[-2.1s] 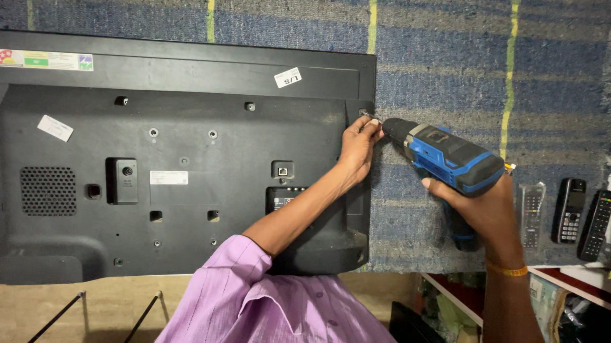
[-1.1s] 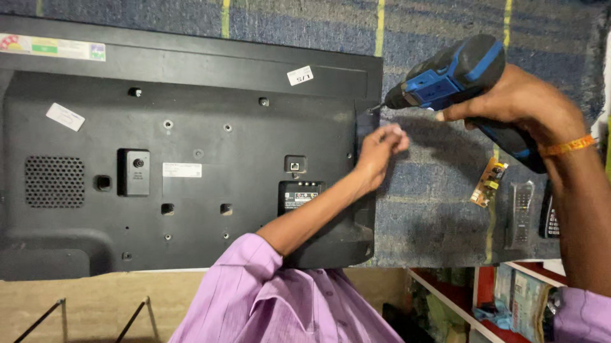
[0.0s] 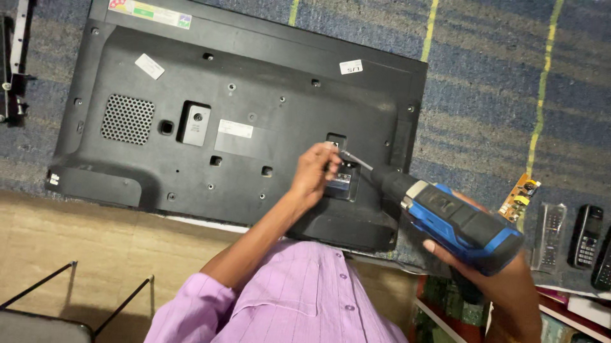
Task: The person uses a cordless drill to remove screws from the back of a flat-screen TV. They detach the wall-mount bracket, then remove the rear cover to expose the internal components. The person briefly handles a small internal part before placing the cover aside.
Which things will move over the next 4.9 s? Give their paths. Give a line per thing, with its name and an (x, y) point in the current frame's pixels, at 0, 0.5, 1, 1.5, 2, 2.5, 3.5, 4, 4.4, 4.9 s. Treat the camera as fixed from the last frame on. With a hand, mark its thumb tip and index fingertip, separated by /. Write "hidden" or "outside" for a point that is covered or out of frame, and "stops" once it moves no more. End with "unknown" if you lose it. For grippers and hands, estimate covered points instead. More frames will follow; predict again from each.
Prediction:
blue and black cordless drill: (456, 225) (422, 207) (418, 191) (403, 128) (442, 164) (397, 163) (294, 168) (293, 247) (291, 248) (306, 245)
left hand: (329, 144)/(337, 148) (328, 166)/(339, 164) (341, 168)/(351, 162) (324, 181)/(334, 176) (305, 163)/(318, 157) (261, 133)/(273, 140) outside (166, 213)/(164, 171) (170, 211)/(163, 173) (186, 218)/(187, 190)
right hand: (434, 251)/(452, 200) (401, 228)/(416, 184) (405, 218)/(416, 169) (406, 169)/(405, 139) (430, 204)/(422, 146) (379, 200)/(385, 161) (280, 225)/(281, 178) (285, 273)/(289, 221) (282, 277)/(287, 222) (287, 276)/(296, 221)

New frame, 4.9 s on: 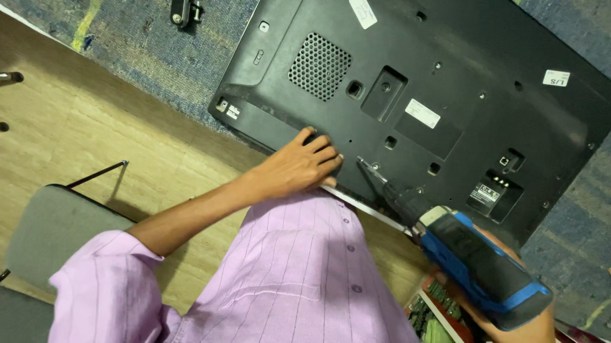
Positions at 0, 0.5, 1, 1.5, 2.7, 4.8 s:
blue and black cordless drill: (475, 265) (521, 282) (557, 277) (578, 226) (563, 236) (563, 236)
black plastic TV rear cover: (421, 120) (421, 120) (421, 120) (421, 120) (482, 98) outside
left hand: (329, 188)/(337, 159) (327, 166)/(326, 158) (324, 162)/(319, 153) (307, 173)/(313, 124) (357, 135)/(398, 77) outside
right hand: (441, 285)/(463, 235) (476, 294)/(504, 249) (511, 284)/(548, 246) (568, 239)/(601, 219) (518, 233)/(539, 192) outside

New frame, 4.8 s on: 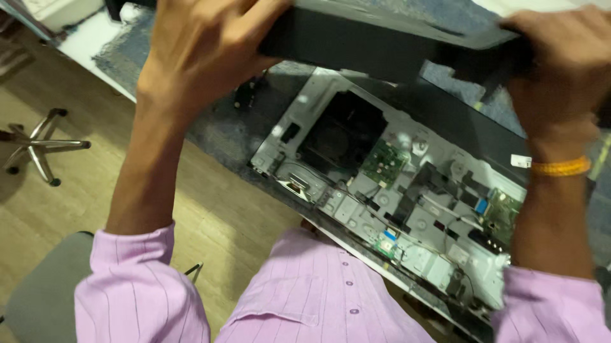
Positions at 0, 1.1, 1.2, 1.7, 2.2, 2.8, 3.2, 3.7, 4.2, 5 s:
black plastic TV rear cover: (358, 38) (186, 81) stops
left hand: (266, 48)/(260, 5) (259, 98)/(243, 67) (258, 93)/(245, 66) (261, 151)/(260, 148) (276, 172)/(270, 171) (275, 170)/(270, 170) (281, 161)/(274, 162) (305, 189)/(301, 184) (320, 204)/(316, 188) (319, 203)/(315, 195)
right hand: (521, 55)/(515, 41) (437, 153)/(440, 144) (449, 186)/(451, 178) (365, 222)/(367, 211) (289, 172)/(285, 160) (276, 167)/(277, 163) (284, 158)/(284, 158) (325, 177)/(322, 170) (326, 198)/(328, 190) (324, 198)/(325, 190)

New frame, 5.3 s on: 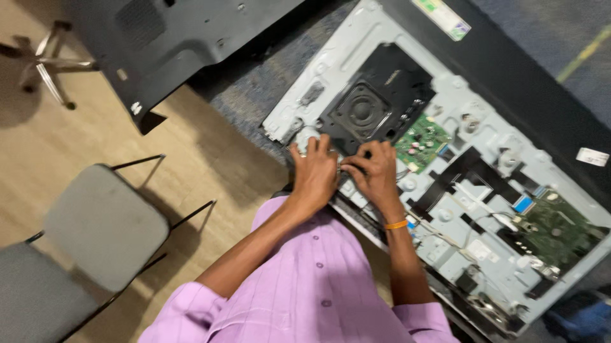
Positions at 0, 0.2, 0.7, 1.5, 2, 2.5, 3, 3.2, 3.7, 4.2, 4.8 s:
small black TV speaker module: (312, 157) (312, 157) (312, 157) (312, 165) (316, 163) (319, 164) (321, 164) (319, 166) (315, 167) (325, 162) (334, 160)
left hand: (334, 171)/(333, 161) (333, 171)/(331, 164) (337, 170)/(335, 164) (292, 173)/(291, 122) (290, 166)/(305, 108) (294, 121)/(304, 115) (310, 121)/(311, 114) (317, 110)/(315, 103) (287, 175)/(312, 124) (301, 167)/(307, 137) (310, 165)/(316, 138)
right hand: (342, 168)/(346, 161) (343, 169)/(344, 162) (341, 169)/(345, 163) (324, 197)/(347, 171) (329, 193)/(341, 169) (325, 190)/(345, 166) (327, 190)/(346, 169) (329, 191)/(347, 168) (316, 197)/(360, 172) (331, 185)/(358, 172) (341, 183)/(365, 170)

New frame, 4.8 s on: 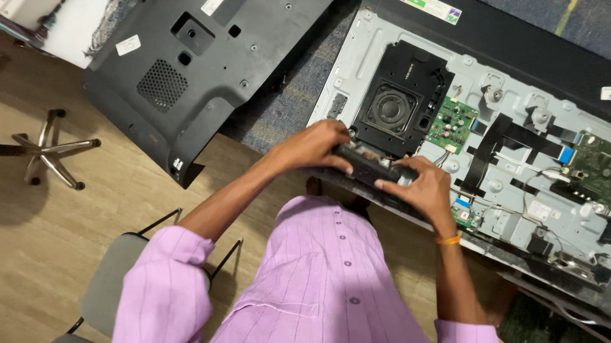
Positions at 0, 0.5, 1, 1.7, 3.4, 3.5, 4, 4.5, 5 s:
black plastic TV rear cover: (205, 43) (205, 43) (205, 43) (205, 43) hidden outside (215, 6) (234, 5) outside
small black TV speaker module: (368, 164) (355, 177) (365, 173) (410, 153) (427, 144) (427, 141) (391, 127) outside outside
left hand: (349, 174)/(345, 148) (326, 181)/(328, 166) (345, 186)/(336, 159) (369, 135)/(370, 125) unknown
right hand: (380, 184)/(398, 165) (370, 199)/(391, 174) (375, 196)/(400, 171) (434, 173)/(415, 156) (466, 159)/(433, 145) (466, 157)/(433, 143) (429, 140)/(404, 129) outside (279, 111)/(289, 101)

